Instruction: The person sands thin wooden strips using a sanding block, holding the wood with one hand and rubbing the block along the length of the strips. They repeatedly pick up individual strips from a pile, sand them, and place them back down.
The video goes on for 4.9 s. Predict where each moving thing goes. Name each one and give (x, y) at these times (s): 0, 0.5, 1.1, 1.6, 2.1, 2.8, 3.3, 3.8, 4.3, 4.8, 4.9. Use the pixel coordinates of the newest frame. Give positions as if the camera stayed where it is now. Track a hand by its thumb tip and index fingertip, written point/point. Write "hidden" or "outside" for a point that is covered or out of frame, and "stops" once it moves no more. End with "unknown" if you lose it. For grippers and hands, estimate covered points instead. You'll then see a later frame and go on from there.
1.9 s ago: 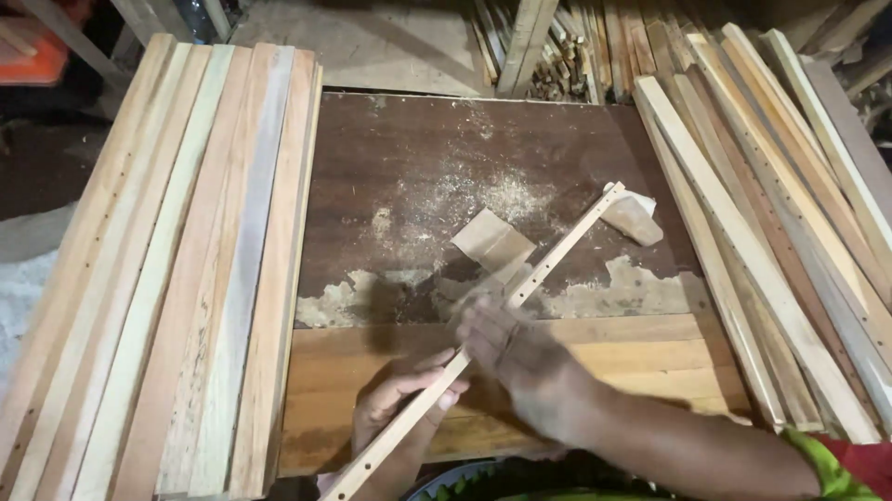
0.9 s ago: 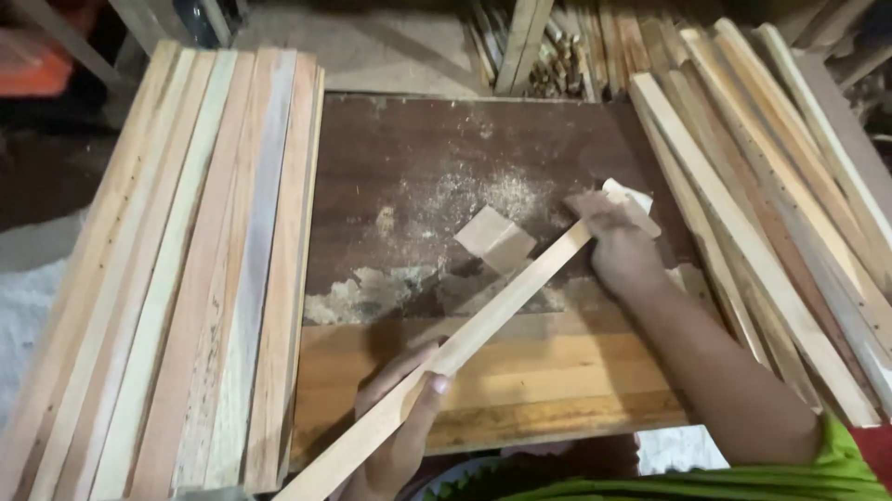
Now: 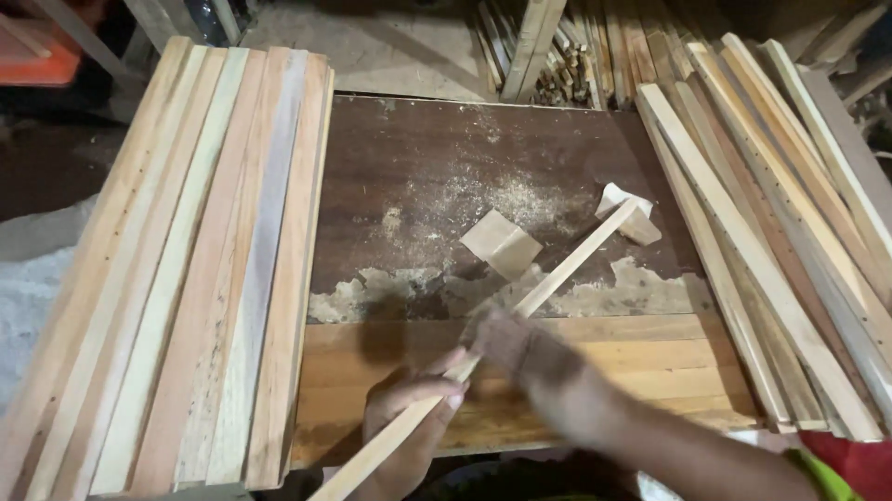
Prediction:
pale wooden strip with drilled edge: (471, 359) (437, 334) (228, 276) (169, 242) (122, 244) (120, 257) stops
cream wooden strip with drilled edge: (755, 256) (755, 256) (755, 256) (755, 256) (755, 256) (755, 256) (755, 256) (752, 255) (635, 306) (522, 328) (515, 324)
folded pale sandpaper piece: (491, 320) (637, 144) (240, 108) (123, 141) (207, 95) (604, 304) (631, 314) (657, 323) (684, 333) (572, 342) (561, 339)
left hand: (458, 391)/(463, 384) (398, 390)/(398, 375) outside (66, 435)/(26, 456) (64, 450)/(4, 468) (504, 405)/(495, 400) (788, 334)/(800, 302) (800, 303)/(781, 283) (666, 310)/(640, 275) (473, 347)/(460, 320) (430, 337)/(409, 309)
right hand: (534, 343)/(490, 323) (635, 170)/(639, 187) (260, 130)/(254, 133) (148, 145)/(153, 150) (226, 125)/(219, 115) (609, 303)/(610, 298) (668, 344)/(679, 341) (663, 355)/(693, 382) (685, 331)/(669, 319) (569, 341)/(562, 334) (558, 339)/(547, 338)

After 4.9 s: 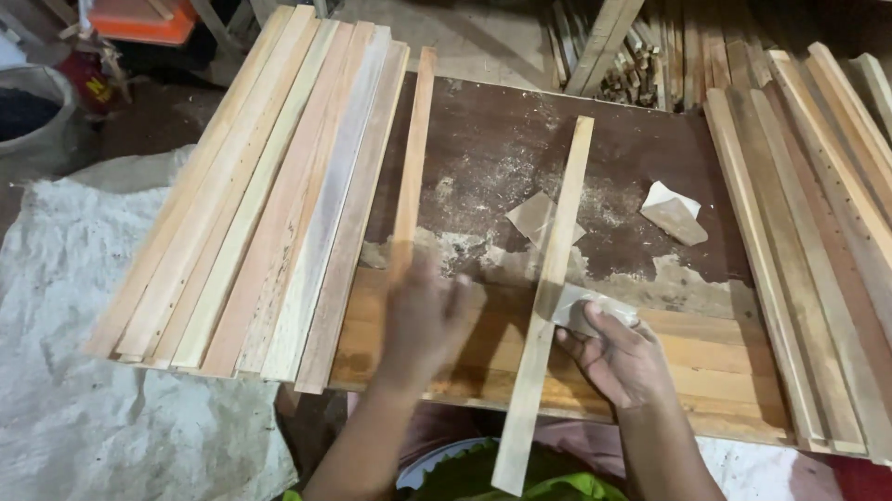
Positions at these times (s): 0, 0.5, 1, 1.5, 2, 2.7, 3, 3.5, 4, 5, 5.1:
cream wooden strip with drilled edge: (551, 292) (526, 288) (478, 268) (477, 244) (499, 256) (479, 266) (487, 264) (487, 257) (483, 252) (486, 268) (483, 269)
orange-toned wooden strip: (408, 205) (387, 206) stops
folded pale sandpaper piece: (592, 310) (574, 303) (566, 222) (559, 221) (516, 216) (473, 256) (589, 160) (602, 143) (547, 172) (484, 255) (495, 242)
creased brown sandpaper square: (542, 223) (542, 223) (542, 223) (534, 225) (509, 237) (459, 259) hidden hidden hidden (471, 268) (471, 269)
left hand: (474, 276)/(457, 256) (532, 364)/(508, 315) (435, 316)/(455, 283) (455, 285)/(446, 260) (462, 296)/(459, 272) (444, 301)/(443, 282) (442, 307)/(444, 280) (443, 297)/(446, 282) (436, 294)/(440, 279) (455, 312)/(451, 300) (458, 310)/(454, 299)
right hand: (590, 310)/(579, 309) (570, 297)/(573, 316) (556, 217)/(557, 235) (544, 228)/(559, 206) (524, 228)/(525, 235) (476, 293)/(461, 256) (616, 192)/(583, 156) (626, 177)/(598, 147) (555, 178)/(541, 210) (504, 254)/(496, 270) (520, 266)/(503, 270)

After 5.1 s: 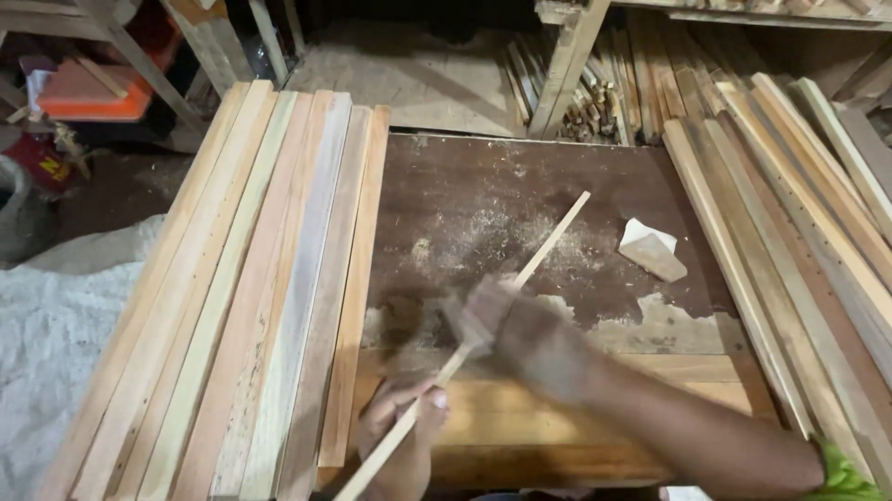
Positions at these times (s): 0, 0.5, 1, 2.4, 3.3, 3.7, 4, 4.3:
cream wooden strip with drilled edge: (464, 351) (466, 352) (465, 352) (508, 357) (504, 377) (492, 377) (409, 390) (253, 401)
folded pale sandpaper piece: (474, 312) (470, 346) (521, 266) (551, 257) (576, 252) (603, 229) (605, 249) (588, 338)
left hand: (443, 399)/(436, 388) (452, 400)/(444, 392) (431, 386)/(434, 370) (488, 418)/(477, 382) (502, 429)/(484, 420) (483, 416)/(470, 413) (419, 402)/(412, 377) (430, 382)/(433, 366)
right hand: (502, 334)/(485, 342) (480, 339)/(476, 342) (552, 287)/(532, 271) (568, 267)/(559, 278) (606, 279)/(585, 273) (618, 259)/(597, 238) (623, 273)/(600, 246) (576, 340)/(563, 327)

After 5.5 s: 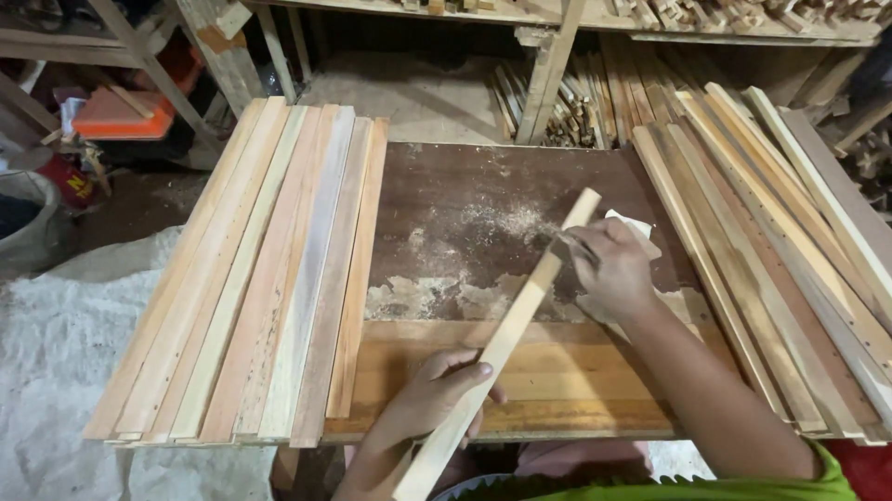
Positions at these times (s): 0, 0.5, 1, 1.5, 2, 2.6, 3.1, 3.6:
cream wooden strip with drilled edge: (505, 341) (476, 318) (464, 325) (458, 328) (461, 329) (459, 331) (440, 327) (451, 325)
folded pale sandpaper piece: (577, 248) (567, 247) (584, 231) (527, 263) (484, 310) (488, 286) (599, 207) (640, 218)
creased brown sandpaper square: hidden hidden hidden hidden hidden hidden (578, 228) (615, 229)
left hand: (489, 368)/(503, 366) (462, 351)/(472, 333) (445, 334)/(453, 319) (445, 338)/(448, 321) (441, 337)/(448, 327) (438, 345)/(441, 330) (429, 341)/(429, 321) (446, 338)/(439, 317)
right hand: (573, 249)/(573, 235) (591, 267)/(556, 226) (609, 264)/(572, 224) (524, 284)/(514, 287) (489, 335)/(469, 307) (484, 332)/(471, 308) (599, 224)/(592, 196) (645, 218)/(643, 220)

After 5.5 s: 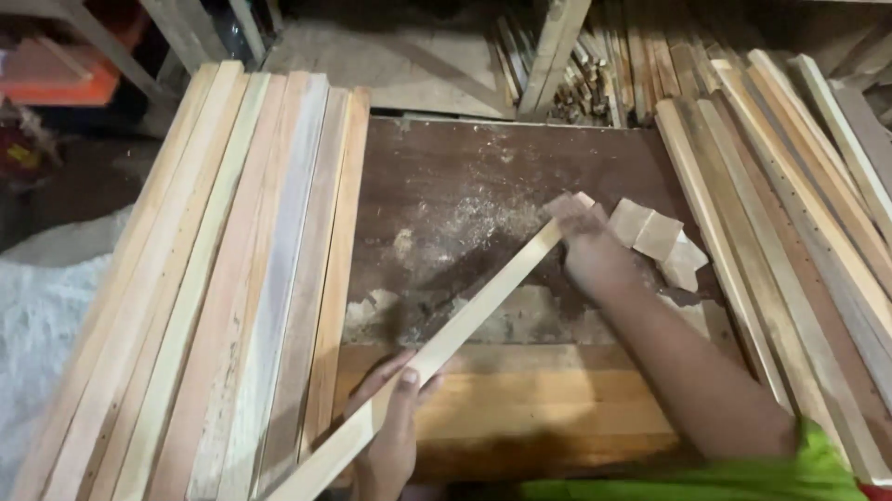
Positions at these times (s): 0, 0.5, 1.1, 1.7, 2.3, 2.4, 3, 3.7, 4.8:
cream wooden strip with drilled edge: (435, 355) (432, 356) (436, 354) (456, 355) (458, 364) (454, 364) (461, 364) (462, 354) (479, 359)
folded pale sandpaper piece: (569, 210) (546, 224) (515, 244) (572, 215) (591, 214) (584, 220) (542, 257) (467, 333) (522, 277)
left hand: (408, 372)/(417, 354) (409, 369)/(418, 351) (413, 375)/(421, 352) (446, 392)/(433, 380) (439, 407)/(437, 390) (439, 396)/(439, 389) (443, 403)/(440, 396) (441, 402)/(439, 398) (453, 404)/(454, 382)
right hand: (581, 248)/(542, 219) (550, 251)/(519, 233) (534, 268)/(495, 260) (585, 245)/(549, 218) (605, 252)/(585, 233) (590, 263)/(554, 222) (547, 276)/(531, 280) (482, 332)/(452, 318) (553, 286)/(515, 259)

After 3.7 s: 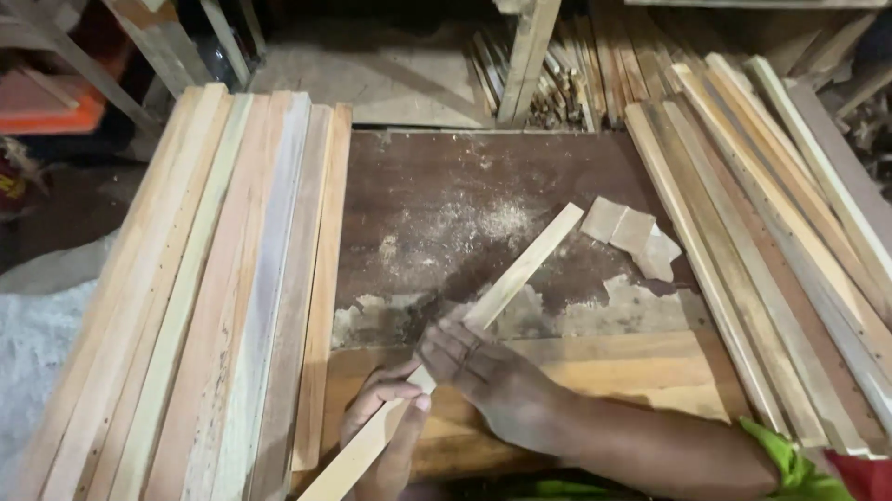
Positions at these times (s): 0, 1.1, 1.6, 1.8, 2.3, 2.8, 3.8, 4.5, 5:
cream wooden strip with drilled edge: (445, 355) (461, 358) (455, 363) (453, 353) (427, 376) (331, 342) (168, 301) (176, 290) (176, 290)
folded pale sandpaper piece: (450, 335) (503, 279) (589, 223) (454, 348) (579, 211) (355, 174) (185, 169) (276, 311) (644, 307)
left hand: (425, 401)/(423, 398) (437, 403)/(437, 382) (432, 393)/(433, 370) (432, 395)/(430, 366) (413, 400)/(421, 358) (300, 442)/(287, 403) (117, 462)/(18, 477) (54, 499)/outside (599, 376)/(585, 322)
right hand: (464, 333)/(435, 322) (532, 286)/(495, 262) (605, 259)/(570, 216) (468, 372)/(449, 345) (599, 219)/(575, 198) (368, 196)/(359, 190) (206, 171)/(215, 177) (306, 305)/(279, 301) (658, 333)/(643, 294)

